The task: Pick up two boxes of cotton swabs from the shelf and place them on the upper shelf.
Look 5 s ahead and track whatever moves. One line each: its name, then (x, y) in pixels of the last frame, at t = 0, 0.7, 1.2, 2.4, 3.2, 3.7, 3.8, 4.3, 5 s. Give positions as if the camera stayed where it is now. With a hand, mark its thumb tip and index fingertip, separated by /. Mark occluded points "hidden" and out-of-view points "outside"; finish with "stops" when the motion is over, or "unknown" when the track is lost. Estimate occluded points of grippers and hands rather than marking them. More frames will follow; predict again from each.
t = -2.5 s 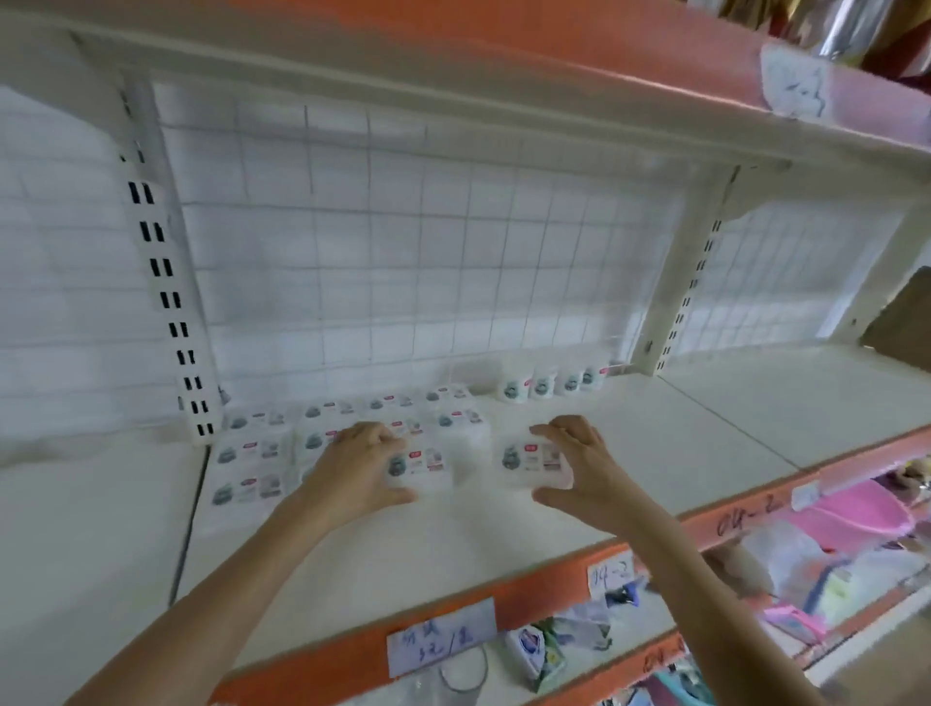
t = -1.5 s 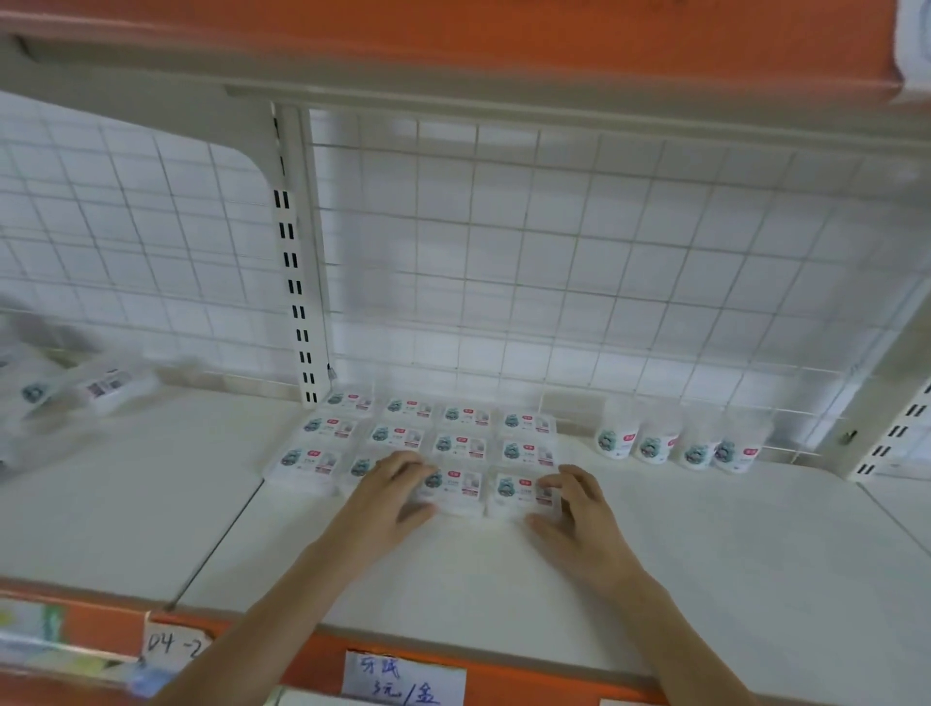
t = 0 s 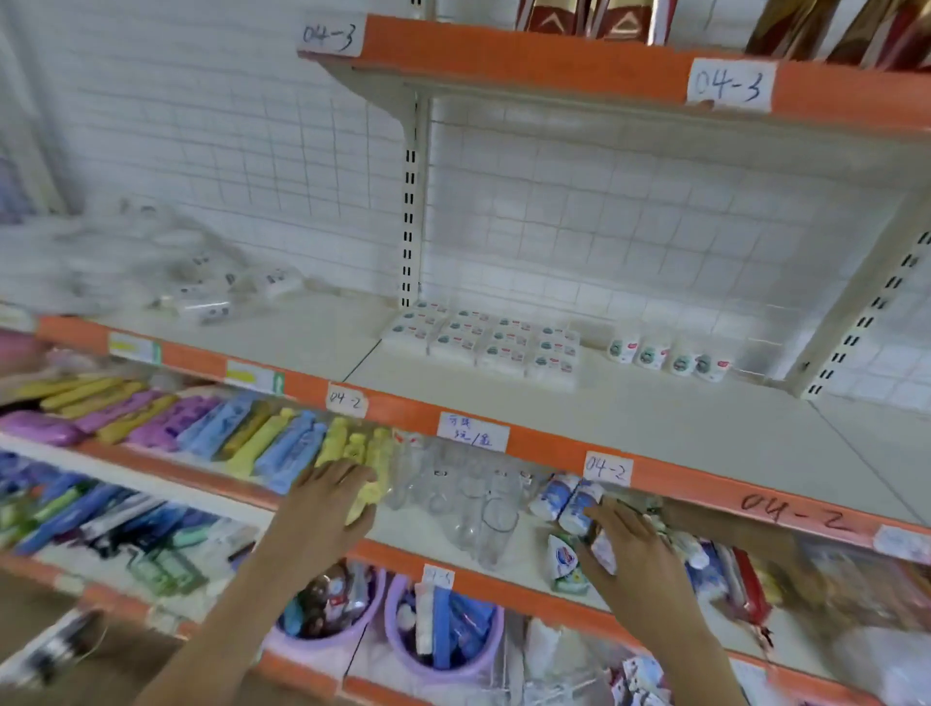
clear rectangular swab box: hidden hidden hidden (77, 237) (89, 237) (32, 213) (12, 216) outside (13, 211)
clear rectangular swab box: hidden hidden hidden (110, 241) (104, 237) (114, 243) (107, 240) (30, 227) (63, 214)
left hand: (370, 509)/(369, 490) outside outside (68, 238)/(87, 226) (81, 235)/(94, 231) (28, 207)/(43, 199) (11, 210)/(17, 204) outside/(5, 210) outside/(9, 191)
right hand: (579, 566)/(584, 536) (151, 549)/(162, 507) outside/(3, 402) (111, 240)/(127, 232) (110, 240)/(118, 226) (119, 251)/(125, 234) (113, 246)/(119, 231) (50, 218)/(34, 216) (64, 231)/(79, 198)

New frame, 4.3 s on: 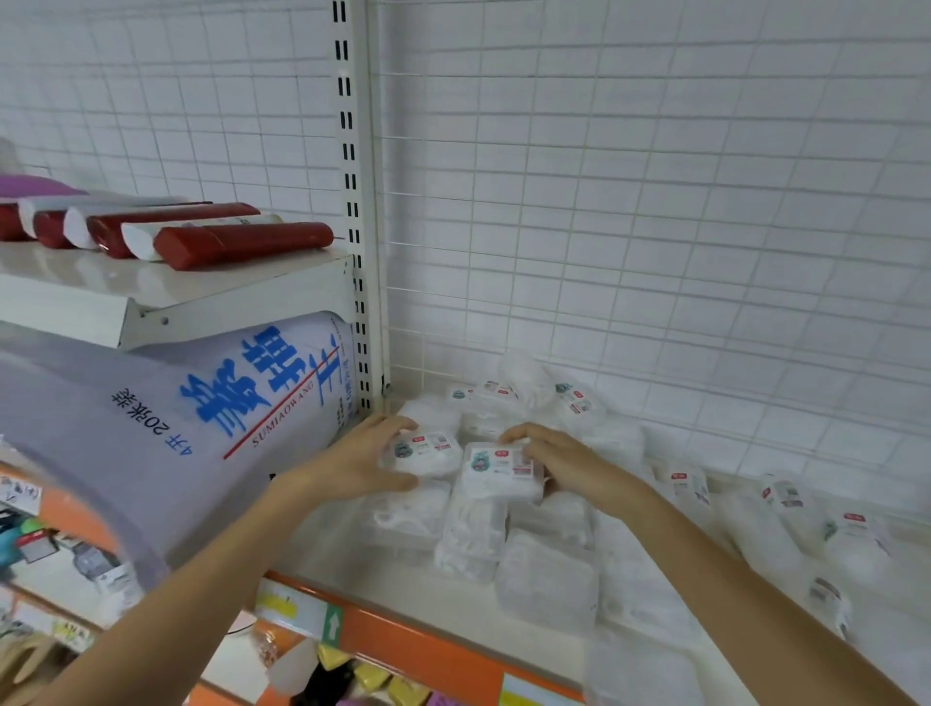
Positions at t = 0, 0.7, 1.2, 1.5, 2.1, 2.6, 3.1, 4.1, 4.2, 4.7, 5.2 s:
clear rectangular swab box: (423, 453) (450, 432) (820, 590) outside hidden outside outside outside outside outside outside
clear rectangular swab box: (502, 470) (580, 456) outside hidden hidden hidden outside outside outside outside outside
left hand: (419, 479)/(422, 422) (433, 460)/(441, 397) (790, 630)/(832, 549) outside unknown
right hand: (522, 449)/(496, 446) (582, 488)/(590, 420) outside unknown

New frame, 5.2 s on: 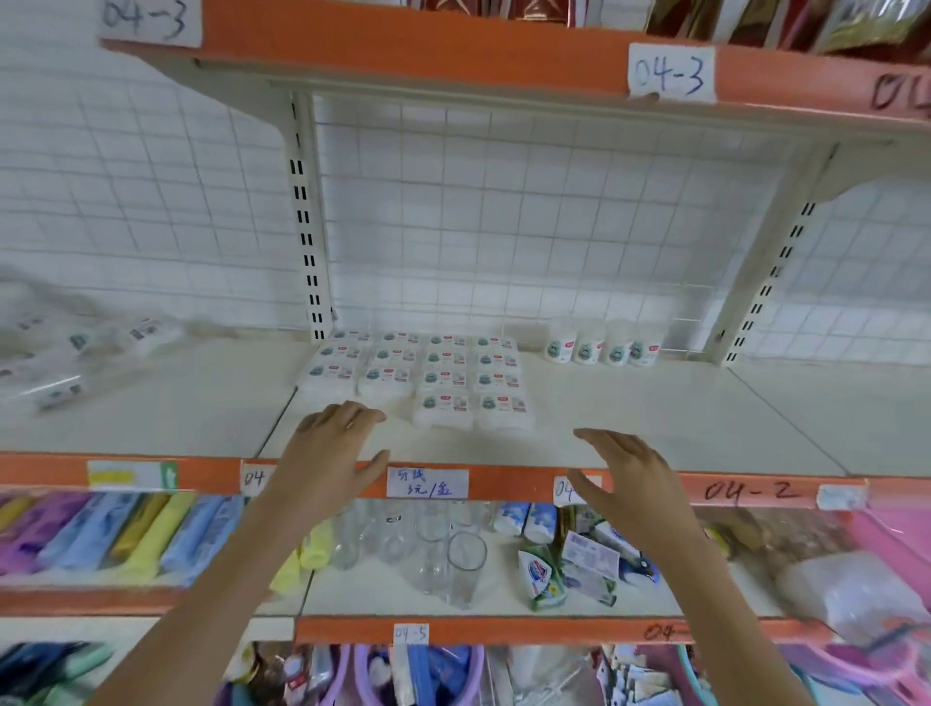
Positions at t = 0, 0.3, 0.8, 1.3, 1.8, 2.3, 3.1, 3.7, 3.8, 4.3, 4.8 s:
left hand: (382, 455)/(371, 430) (328, 617)/(315, 591) outside outside outside outside outside outside outside outside outside
right hand: (570, 476)/(574, 442) (602, 607)/(600, 565) outside/(374, 696) outside outside outside outside outside outside outside outside

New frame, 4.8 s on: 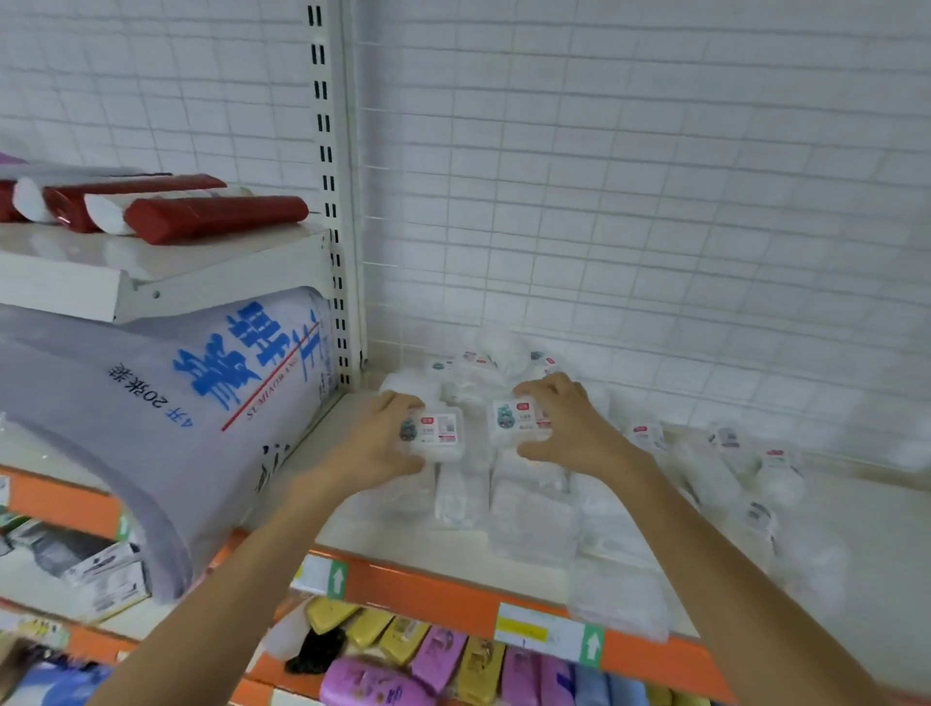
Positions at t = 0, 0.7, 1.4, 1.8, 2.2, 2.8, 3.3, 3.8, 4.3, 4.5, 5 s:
clear rectangular swab box: (431, 431) (846, 633) outside outside outside outside outside outside stops
clear rectangular swab box: (521, 419) outside hidden outside outside outside outside stops
left hand: (425, 461)/(421, 400) outside/(835, 572) outside outside outside outside outside outside outside outside outside
right hand: (515, 446)/(512, 385) outside unknown

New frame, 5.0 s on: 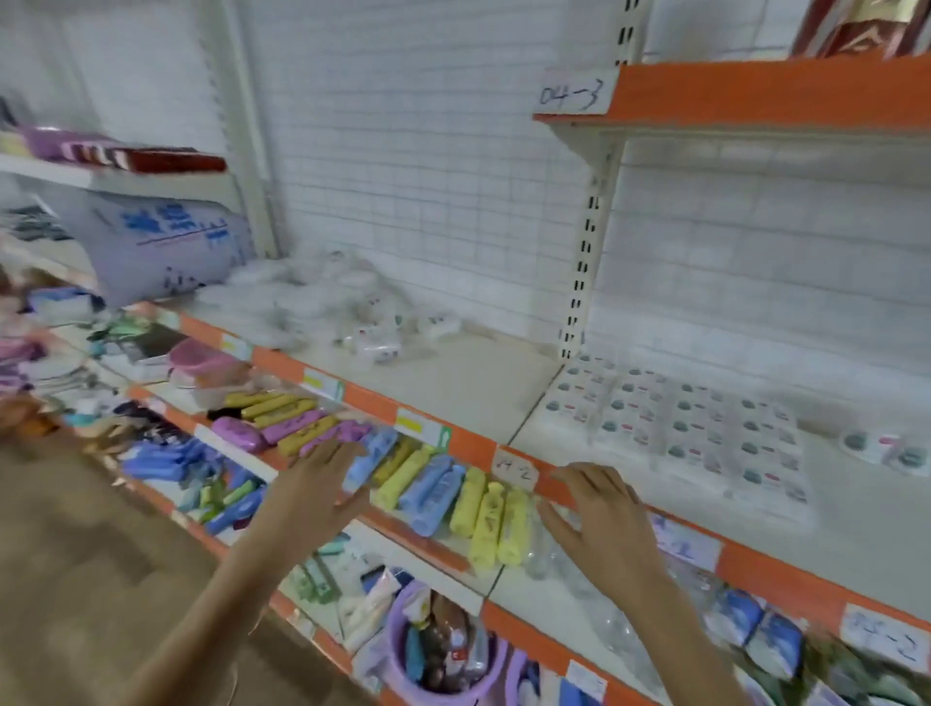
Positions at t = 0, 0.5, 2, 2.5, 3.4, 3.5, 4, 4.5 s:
round clear swab container: hidden hidden (379, 318) (368, 302) (276, 295) (276, 295) hidden hidden
round clear swab container: hidden hidden (346, 329) (346, 329) (346, 329) (346, 329) (348, 334) (359, 314)
left hand: (366, 493)/(363, 470) (1, 690)/(20, 656) (377, 289)/(378, 285) (382, 306)/(368, 302) (375, 276)/(377, 270) (375, 278)/(375, 271) (377, 275)/(379, 270) (379, 278)/(383, 274)
right hand: (544, 503)/(549, 496) (295, 589)/(319, 552) (370, 297)/(397, 300) (380, 297)/(397, 303) (344, 282)/(349, 275) (325, 312)/(330, 301) (339, 315)/(349, 332) (353, 286)/(371, 316)

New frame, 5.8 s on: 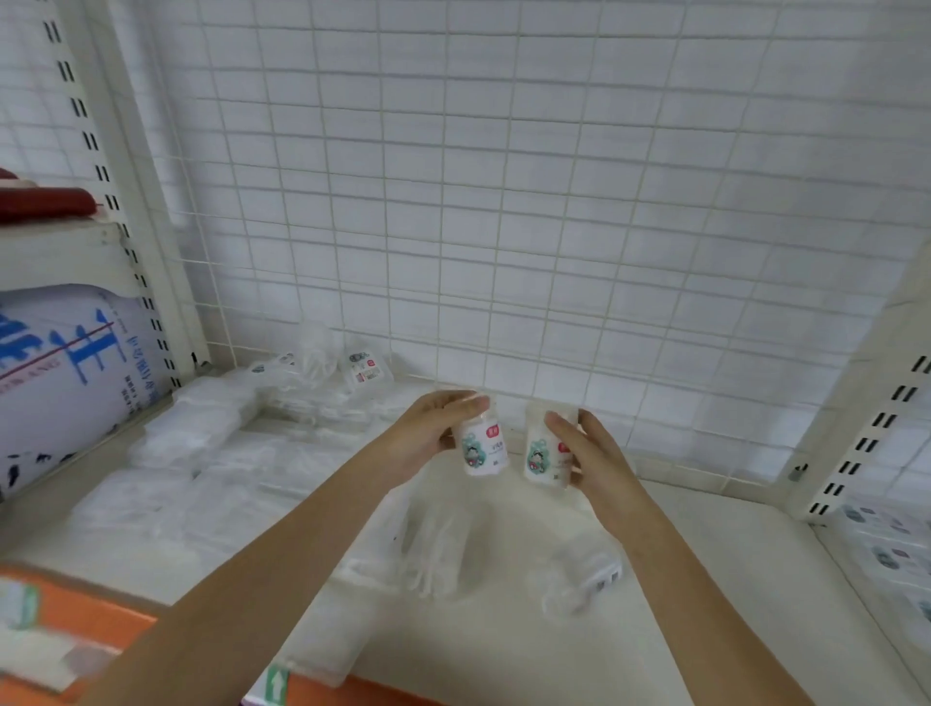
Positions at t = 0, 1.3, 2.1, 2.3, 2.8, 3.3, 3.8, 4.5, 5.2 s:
round clear swab container: (482, 438) hidden hidden hidden outside outside outside outside outside
round clear swab container: (548, 445) hidden hidden hidden outside outside outside outside outside

